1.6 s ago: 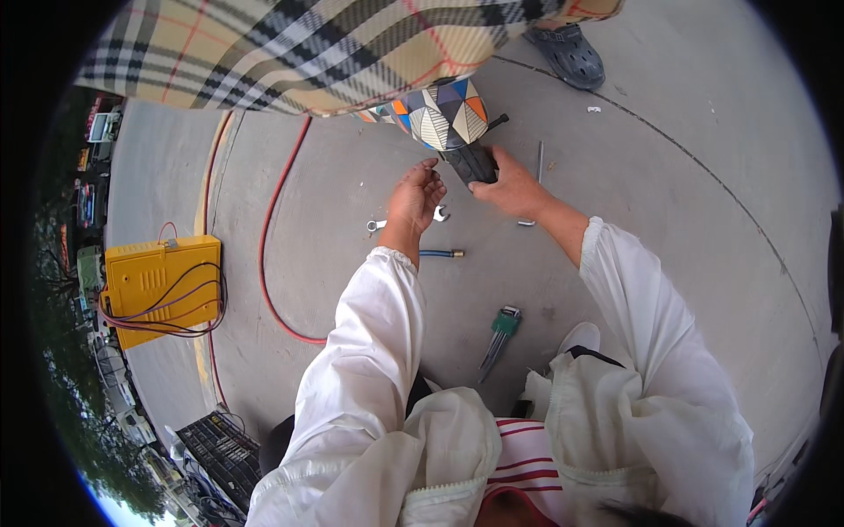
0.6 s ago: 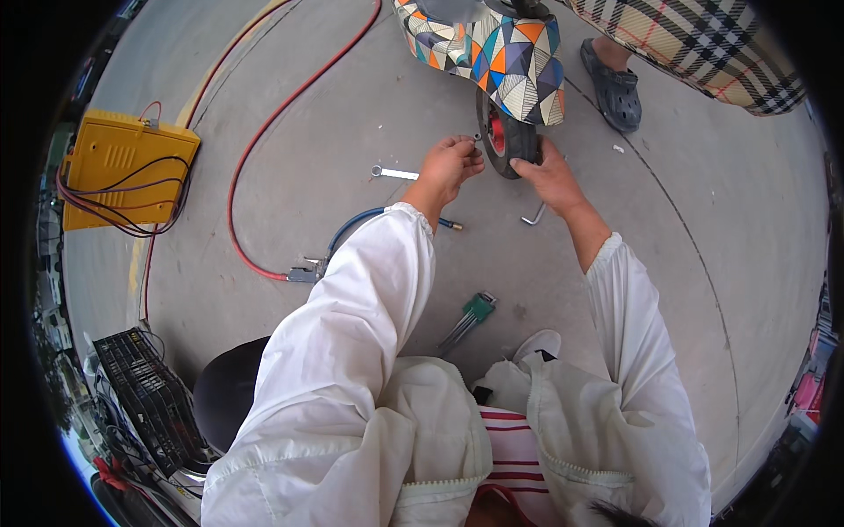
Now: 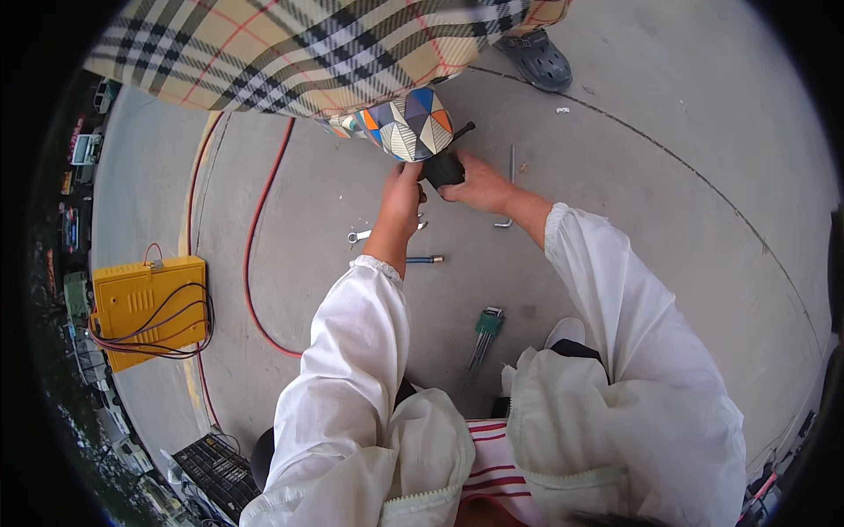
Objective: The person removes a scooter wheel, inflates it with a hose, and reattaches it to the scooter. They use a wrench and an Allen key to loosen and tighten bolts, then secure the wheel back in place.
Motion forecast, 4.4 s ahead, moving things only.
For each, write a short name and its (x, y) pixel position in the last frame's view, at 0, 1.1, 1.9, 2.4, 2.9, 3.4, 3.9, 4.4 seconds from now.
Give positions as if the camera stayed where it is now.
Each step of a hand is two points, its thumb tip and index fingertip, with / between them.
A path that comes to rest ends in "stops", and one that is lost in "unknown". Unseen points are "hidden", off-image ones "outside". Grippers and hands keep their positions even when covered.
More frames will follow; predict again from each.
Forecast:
small black tire wheel with red hub: (442, 170) (441, 172) (454, 188) (467, 187) (470, 185) (478, 194) stops
long black axle bolt: (463, 130) (462, 142) (489, 143) (514, 146) stops
brass spacer sleeve: hidden hidden hidden (438, 218) (435, 193) (450, 160) stops
brass spacer sleeve: hidden hidden (478, 165) (474, 162) (469, 159) (462, 154) (462, 154) (460, 160)
left hand: (419, 158)/(423, 163) (423, 162)/(415, 159) (442, 193)/(438, 200) (412, 191)/(441, 199) (434, 196)/(434, 184) (452, 162)/(454, 151) (455, 164)/(453, 152) (453, 170)/(452, 158)
right hand: (446, 190)/(451, 165) (457, 156)/(468, 146) (499, 156)/(494, 146) (470, 163)/(464, 161) (476, 161)/(469, 152) (467, 159)/(461, 150) (468, 161)/(465, 153) (469, 165)/(464, 160)

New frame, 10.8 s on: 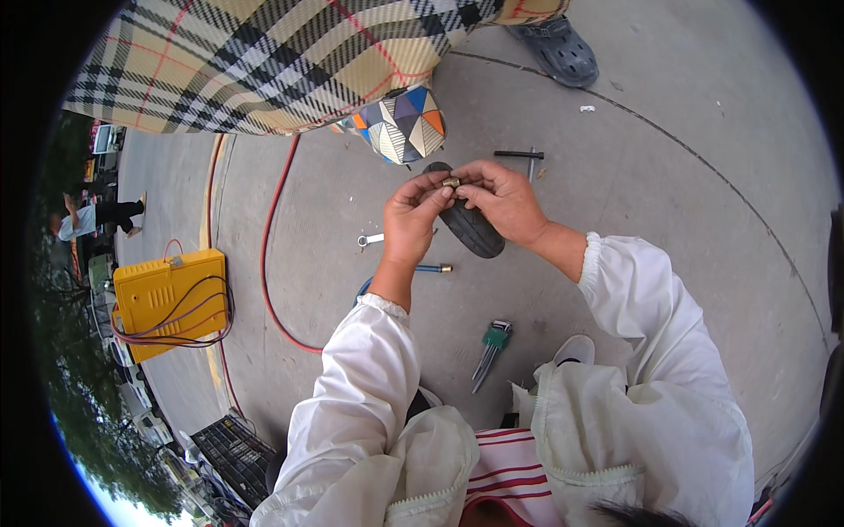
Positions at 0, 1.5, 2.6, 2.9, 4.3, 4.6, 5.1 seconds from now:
small black tire wheel with red hub: (468, 221) (462, 220) (456, 200) (479, 195) (428, 192) (421, 178) (413, 165)
long black axle bolt: (518, 154) (518, 154) (518, 154) (518, 154) (518, 154) (504, 152) (459, 140)
brass spacer sleeve: (447, 183) (426, 190) hidden hidden hidden hidden hidden
left hand: (445, 189)/(445, 174) (428, 188)/(428, 180) (414, 186)/(410, 166) (437, 211)/(441, 199) (419, 194)/(432, 187) (415, 182)/(420, 174) (404, 167)/(409, 160)
right hand: (463, 189)/(456, 176) (458, 187)/(454, 173) (467, 188)/(470, 194) (490, 181)/(480, 188) (468, 167)/(469, 155) (519, 157)/(515, 147) (476, 145)/(469, 140)

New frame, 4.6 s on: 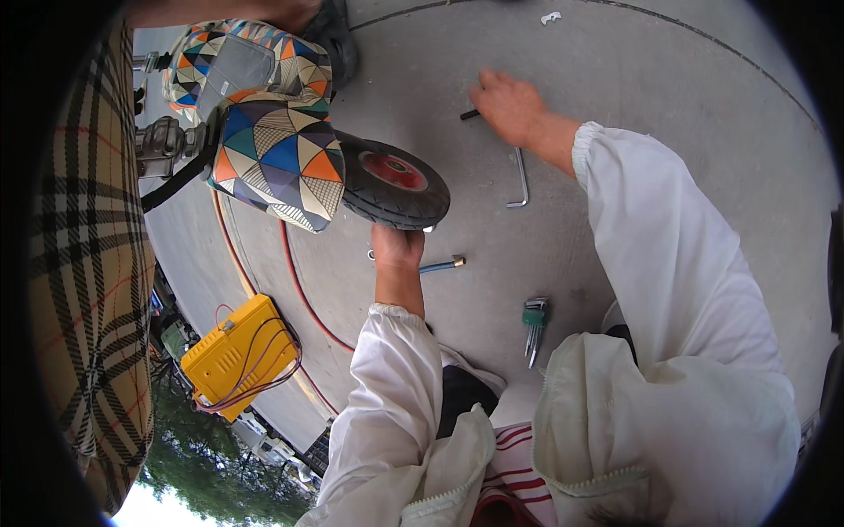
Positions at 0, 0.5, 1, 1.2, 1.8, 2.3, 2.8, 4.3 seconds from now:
small black tire wheel with red hub: (392, 182) (378, 170) (383, 171) (381, 173) (387, 170) (397, 175) (399, 168) (500, 206)
long black axle bolt: (471, 113) (404, 132) (388, 140) (386, 143) (395, 134) (394, 133) (399, 127) (396, 136)
brass spacer sleeve: hidden hidden hidden hidden hidden (448, 163) hidden (423, 125)
left hand: (385, 192)/(391, 176) (368, 181)/(374, 165) (368, 180)/(374, 164) (367, 181)/(373, 165) (372, 175)/(382, 161) (370, 184)/(382, 173) (370, 172)/(384, 158) (503, 208)/(481, 194)
right hand: (493, 109)/(484, 99) (429, 125)/(419, 123) (409, 129)/(400, 132) (402, 131)/(399, 132) (402, 118)/(403, 113) (434, 141)/(426, 150) (422, 111)/(417, 112) (411, 110)/(409, 122)

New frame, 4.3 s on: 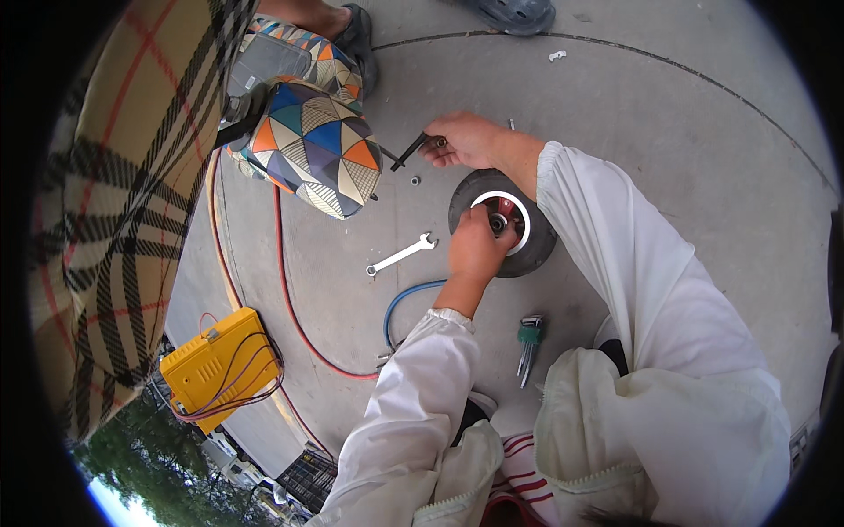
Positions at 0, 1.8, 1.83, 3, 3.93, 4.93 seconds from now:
small black tire wheel with red hub: (504, 223) (503, 223) (503, 223) (503, 223) (506, 221) (431, 225)
brass spacer sleeve: (437, 142) (394, 164) stops
left hand: (505, 226)/(485, 212) (405, 184)/(385, 176) (407, 191)/(386, 183) (482, 226)/(473, 224) (508, 244)/(492, 225) (429, 237)/(425, 220)

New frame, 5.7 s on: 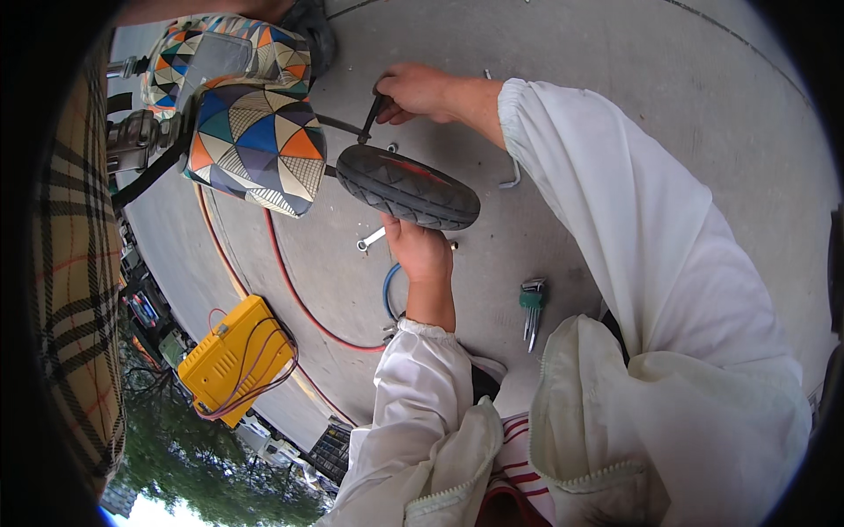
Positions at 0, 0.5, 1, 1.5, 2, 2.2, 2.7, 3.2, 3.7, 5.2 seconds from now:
small black tire wheel with red hub: (407, 187) (399, 182) (374, 181) (368, 180) (360, 179) (358, 178) (355, 171) (365, 167) stops
left hand: (408, 199)/(396, 181) (397, 192)/(389, 176) (370, 189)/(366, 170) (358, 186)/(360, 170) (355, 186)/(352, 171) (349, 184)/(348, 169) (346, 179)/(342, 163) (347, 173)/(351, 155) (365, 175)/(356, 153) (372, 170)/(377, 161)
right hand: (378, 88)/(374, 97) (374, 88)/(371, 97) (373, 100)/(369, 107) (366, 101)/(366, 109) (365, 101)/(371, 102) (367, 100)/(373, 99) (374, 99)/(378, 96) (370, 108)/(382, 120) (375, 206)/(368, 149) (385, 191)/(379, 140)

